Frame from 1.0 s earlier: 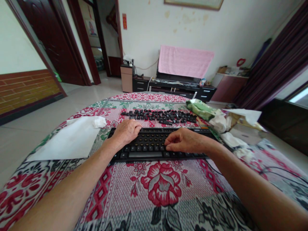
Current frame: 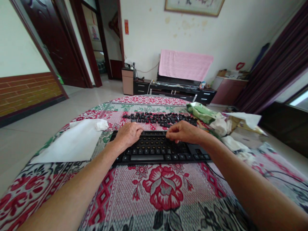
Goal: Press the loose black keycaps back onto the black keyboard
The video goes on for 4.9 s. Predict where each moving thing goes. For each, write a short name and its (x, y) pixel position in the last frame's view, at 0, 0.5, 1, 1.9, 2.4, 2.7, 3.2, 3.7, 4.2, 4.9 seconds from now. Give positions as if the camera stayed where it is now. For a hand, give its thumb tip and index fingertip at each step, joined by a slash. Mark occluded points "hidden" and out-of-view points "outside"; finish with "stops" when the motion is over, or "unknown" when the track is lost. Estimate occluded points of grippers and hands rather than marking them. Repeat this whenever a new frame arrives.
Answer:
black keycap: hidden (160, 123) (164, 126) (173, 150) stops
wide black keycap: hidden hidden hidden hidden hidden hidden hidden hidden (168, 125) (174, 125)
left hand: (142, 130)/(143, 132) (142, 129)/(144, 131) (142, 130)/(144, 128) (156, 134)/(155, 131) stops
right hand: (168, 136)/(169, 141) (164, 125)/(160, 122) (168, 127)/(165, 125) (179, 153)/(174, 150) (178, 153)/(173, 152) (177, 152)/(173, 152) (177, 152)/(172, 153) (177, 150)/(172, 151) (171, 126)/(169, 123) (177, 128)/(173, 126)

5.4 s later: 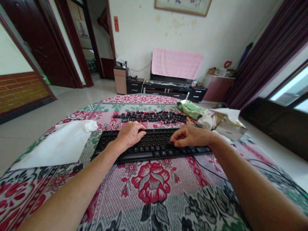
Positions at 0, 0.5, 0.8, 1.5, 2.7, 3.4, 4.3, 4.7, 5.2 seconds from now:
black keyboard: (152, 144) (152, 144) (152, 144) (152, 144) (150, 141) (144, 142) stops
wide black keycap: (172, 142) (171, 146) (171, 146) (171, 147) (162, 146) stops
black keycap: hidden hidden hidden hidden hidden (165, 121) (174, 129) (179, 138) (176, 144)
left hand: (145, 132)/(145, 130) (145, 132)/(145, 130) (145, 132)/(145, 130) (145, 132)/(145, 130) (135, 130)/(139, 128) (144, 131)/(146, 130) stops
right hand: (178, 145)/(173, 145) (178, 148)/(172, 148) (178, 148)/(172, 148) (174, 147)/(172, 149) (175, 131)/(171, 131) (167, 123)/(164, 121) (177, 132)/(175, 132) (184, 139)/(179, 139) (180, 147)/(177, 145)

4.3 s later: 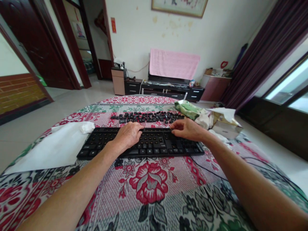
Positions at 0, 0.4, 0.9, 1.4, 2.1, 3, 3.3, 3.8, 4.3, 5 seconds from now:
black keycap: (171, 129) (177, 138) (174, 144) (175, 139) (184, 144) (183, 145) (183, 145) (183, 145) (183, 145) hidden
right hand: (175, 132)/(173, 132) (181, 139)/(176, 139) (177, 147)/(175, 145) (179, 141)/(178, 142) (189, 147)/(184, 147) (187, 145)/(184, 146) (188, 145)/(184, 147) (188, 145)/(184, 147) (187, 145)/(185, 146) (189, 128)/(187, 128)

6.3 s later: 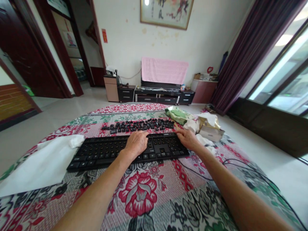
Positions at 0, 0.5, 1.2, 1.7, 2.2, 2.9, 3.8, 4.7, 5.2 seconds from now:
black keycap: hidden (158, 128) (168, 132) (176, 148) (176, 148) (177, 148) hidden hidden hidden
left hand: (148, 139)/(150, 136) (147, 138)/(148, 134) (147, 138)/(149, 135) (147, 138)/(149, 134) (147, 138)/(148, 134) (147, 138)/(148, 135) (130, 133)/(133, 133) (142, 133)/(144, 134) (142, 134)/(144, 134)
right hand: (179, 134)/(174, 134) (160, 128)/(157, 126) (171, 133)/(167, 132) (180, 150)/(178, 149) (180, 151)/(175, 148) (178, 148)/(180, 149) (179, 139)/(183, 143) (163, 127)/(162, 127) (162, 129)/(160, 128)

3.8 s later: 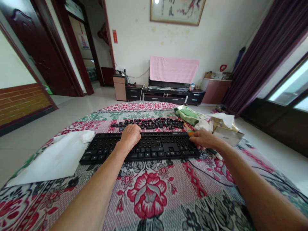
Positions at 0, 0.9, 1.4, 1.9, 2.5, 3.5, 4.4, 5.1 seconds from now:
black keycap: hidden (170, 127) (169, 128) (169, 127) (186, 133) (189, 146) stops
left hand: (139, 132)/(141, 132) (151, 132)/(152, 133) stops
right hand: (190, 140)/(195, 144) (172, 127)/(171, 126) (171, 128)/(169, 128) (171, 129)/(170, 129) (190, 135)/(189, 135) (192, 147)/(191, 146) (191, 146)/(193, 147) (189, 140)/(192, 143)

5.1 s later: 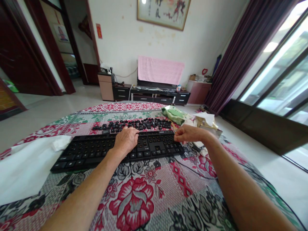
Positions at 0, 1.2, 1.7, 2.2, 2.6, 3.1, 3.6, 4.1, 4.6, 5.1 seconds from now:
black keycap: hidden (160, 127) (160, 128) (160, 127) (163, 126) (178, 139) (178, 142) stops
right hand: (176, 139)/(178, 143) (161, 129)/(160, 127) (162, 129)/(161, 129) (162, 129)/(162, 129) (164, 128)/(165, 128) (180, 142)/(181, 139) (180, 144)/(181, 142) stops

